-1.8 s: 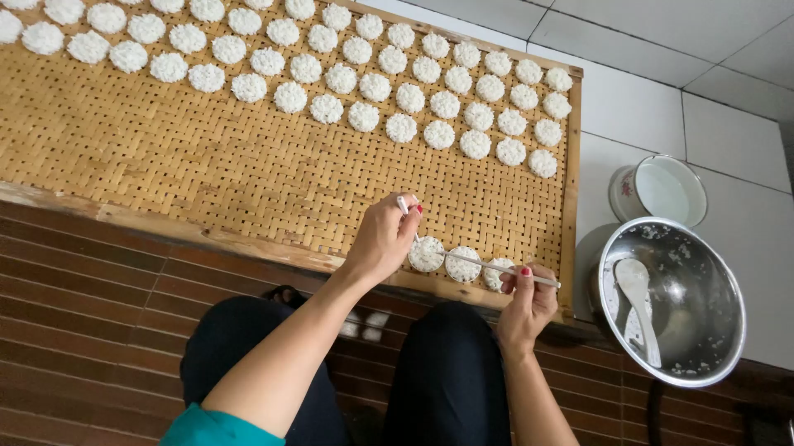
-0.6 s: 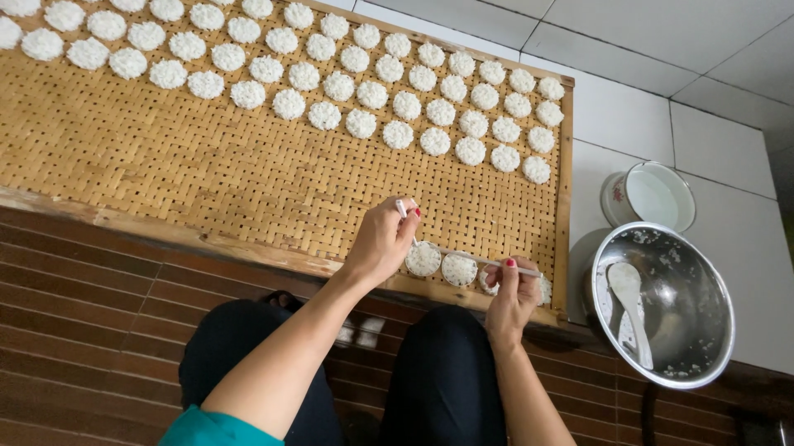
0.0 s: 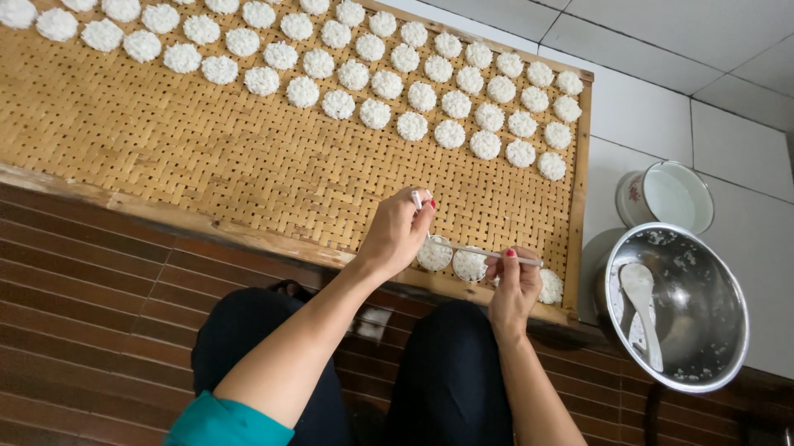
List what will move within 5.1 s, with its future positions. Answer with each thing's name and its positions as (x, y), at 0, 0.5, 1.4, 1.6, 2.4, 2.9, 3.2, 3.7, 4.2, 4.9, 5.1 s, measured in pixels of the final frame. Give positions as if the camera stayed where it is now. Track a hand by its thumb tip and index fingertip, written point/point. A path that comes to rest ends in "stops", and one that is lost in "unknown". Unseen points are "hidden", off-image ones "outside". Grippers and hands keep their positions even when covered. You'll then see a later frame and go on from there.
white chopstick: (486, 253) (493, 255) (505, 258) (502, 262) (494, 265) (491, 260) (477, 251) (478, 251) (476, 251) (493, 262) (491, 260)
right hand: (515, 249)/(505, 252) (524, 252)/(515, 253) (535, 255)/(526, 256) (531, 259)/(522, 261) (525, 260)/(513, 261) (521, 257)/(511, 259) (506, 246)/(497, 248) (508, 247)/(499, 247) (504, 244)/(498, 246) (524, 256)/(520, 259) (524, 255)/(520, 257)

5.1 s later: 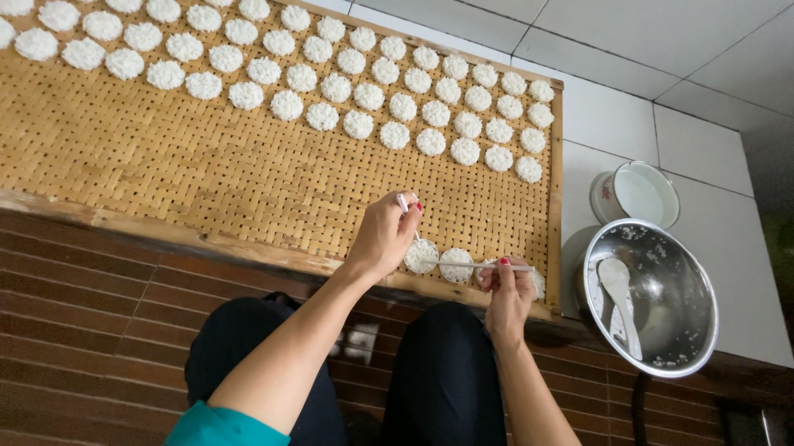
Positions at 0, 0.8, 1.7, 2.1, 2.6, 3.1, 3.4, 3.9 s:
white chopstick: (408, 216) (409, 219) (407, 215) (406, 213) (408, 245) (385, 218) (378, 206) (377, 206)
white chopstick: (475, 265) (482, 255) (487, 267) (487, 265) (458, 238) (400, 210) (393, 195) (392, 196)
left hand: (419, 207)/(420, 216) (418, 208)/(421, 217) (419, 208)/(419, 215) (418, 208)/(419, 213) (418, 203)/(426, 219) (382, 174)/(394, 190) (368, 164)/(381, 179) (367, 165)/(381, 180)
right hand: (507, 259)/(503, 261) (508, 249)/(503, 252) (516, 259)/(509, 264) (519, 259)/(513, 262) (464, 265)/(460, 253) (495, 264)/(518, 228) (446, 277)/(470, 234) (450, 274)/(470, 233)

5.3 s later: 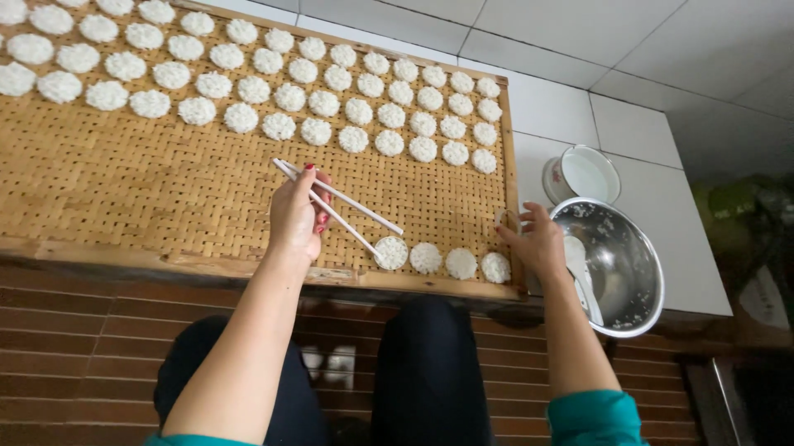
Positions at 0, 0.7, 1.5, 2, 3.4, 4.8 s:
white chopstick: (326, 208) (337, 210) (363, 224) (392, 250) (372, 269) (372, 267)
white chopstick: (341, 196) (352, 199) (378, 234) (399, 251) (374, 269) (374, 268)
stainless steel mixing bowl: (604, 266) (604, 266) (599, 275) (562, 225) (502, 199) (495, 199)
white rice paddle: (581, 273) (581, 273) (581, 273) (581, 273) (441, 194) (468, 222)
small clear ring mold: (509, 224) (493, 235) (505, 239) hidden hidden hidden
left hand: (309, 168)/(325, 181) (323, 171)/(339, 184) (359, 184)/(364, 205) (429, 200)/(424, 218) (420, 188)/(412, 190) (424, 185)/(407, 175)
right hand: (496, 232)/(525, 207) (480, 245)/(494, 226) (621, 321)/(624, 328) (603, 279)/(601, 271) (492, 194)/(470, 194) (524, 228)/(497, 222)

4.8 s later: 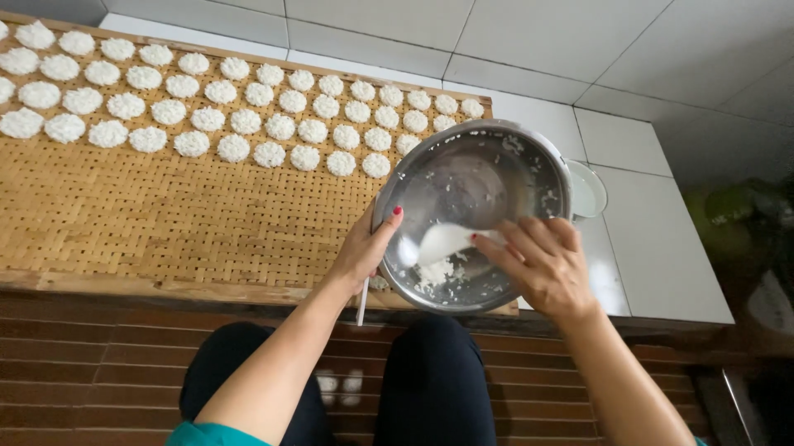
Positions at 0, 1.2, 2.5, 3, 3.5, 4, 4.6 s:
white chopstick: (365, 287) (366, 270) (368, 268) (371, 269) (363, 261) (354, 255) (357, 253)
white chopstick: (367, 287) (368, 270) (370, 268) (374, 270) (365, 261) (356, 255) (359, 253)
stainless steel mixing bowl: (473, 216) (459, 214) (442, 194) (446, 198) (422, 184) (400, 170) (402, 168)
white rice paddle: (459, 239) (495, 200) (422, 256) (407, 245) (444, 238) (509, 256) (492, 262)
left hand: (410, 205)/(396, 196) (413, 204)/(393, 181) (399, 197)/(370, 179) (397, 199)/(374, 190) (379, 191)/(358, 189) (363, 182)/(333, 180) (368, 176)/(338, 174)
right hand: (508, 242)/(482, 237) (558, 212)/(534, 207) (453, 287)/(444, 265) (434, 278)/(429, 253) (480, 274)/(474, 254) (533, 289)/(530, 270) (519, 304)/(516, 272)

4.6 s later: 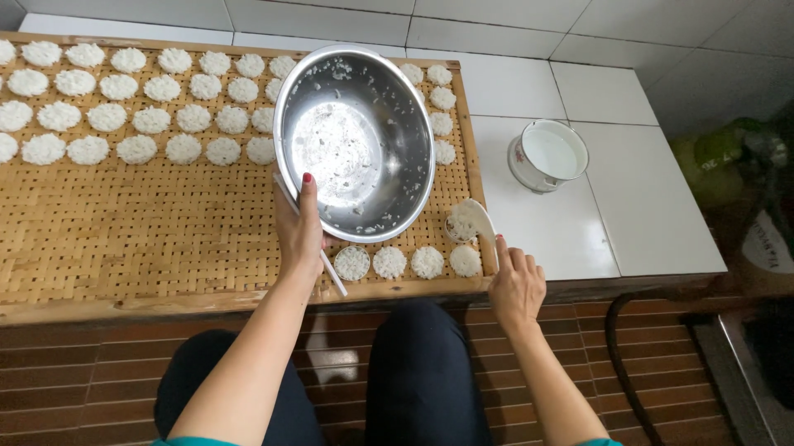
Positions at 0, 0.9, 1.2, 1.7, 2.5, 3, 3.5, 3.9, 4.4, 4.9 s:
white chopstick: (316, 244) (323, 246) (334, 250) (341, 258) (324, 251) (323, 249) (380, 277) (524, 299) (533, 300) (521, 308)
white chopstick: (319, 244) (326, 246) (337, 250) (344, 258) (327, 250) (325, 249) (384, 277) (526, 299) (536, 300) (523, 308)
stainless steel mixing bowl: (355, 144) (363, 148) (388, 155) (407, 161) (362, 147) (360, 143) (444, 180) (584, 247) (586, 240) (582, 233)
white rice paddle: (481, 227) (488, 218) (487, 189) (397, 223) (497, 220) (495, 221) (541, 216) (626, 253) (600, 251) (565, 242)
left hand: (312, 159)/(286, 158) (323, 167)/(291, 161) (341, 176)/(309, 165) (352, 185)/(335, 168) (316, 171)/(292, 165) (315, 171)/(287, 165) (396, 218)/(371, 191) (536, 265)/(514, 258) (542, 260)/(525, 266) (528, 261)/(512, 274)
right hand: (507, 271)/(501, 239) (507, 263)/(505, 236) (505, 237)/(505, 209) (430, 252)/(418, 235) (523, 264)/(519, 239) (514, 265)/(516, 245) (548, 280)/(556, 253) (642, 317)/(654, 290) (621, 298)/(624, 276) (586, 280)/(584, 260)

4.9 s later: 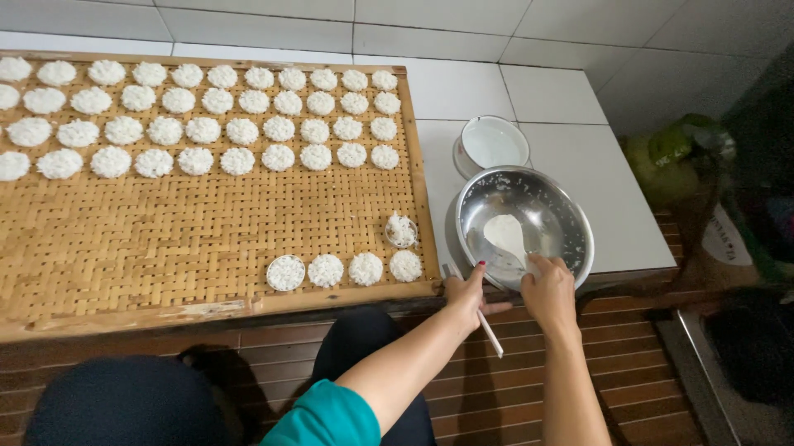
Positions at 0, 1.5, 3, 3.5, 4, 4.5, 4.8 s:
white chopstick: (475, 311) (344, 285) (391, 221) (373, 218) (355, 208) (369, 217) (361, 209)
white chopstick: (478, 311) (487, 284) (448, 251) (434, 257) (427, 230) (428, 249) (433, 248)
white rice paddle: (511, 243) (488, 239) stops
left hand: (478, 264)/(467, 278) (343, 236)/(370, 222) (399, 215)/(410, 206) (373, 212)/(382, 201) (350, 201)/(359, 198) (365, 210)/(374, 206) (357, 203)/(366, 198)
right hand: (531, 278)/(529, 259) (473, 285)/(473, 278) (462, 254)/(451, 250) (439, 265)/(437, 255) (435, 230)/(424, 227) (431, 253)/(426, 249) (439, 252)/(431, 248)

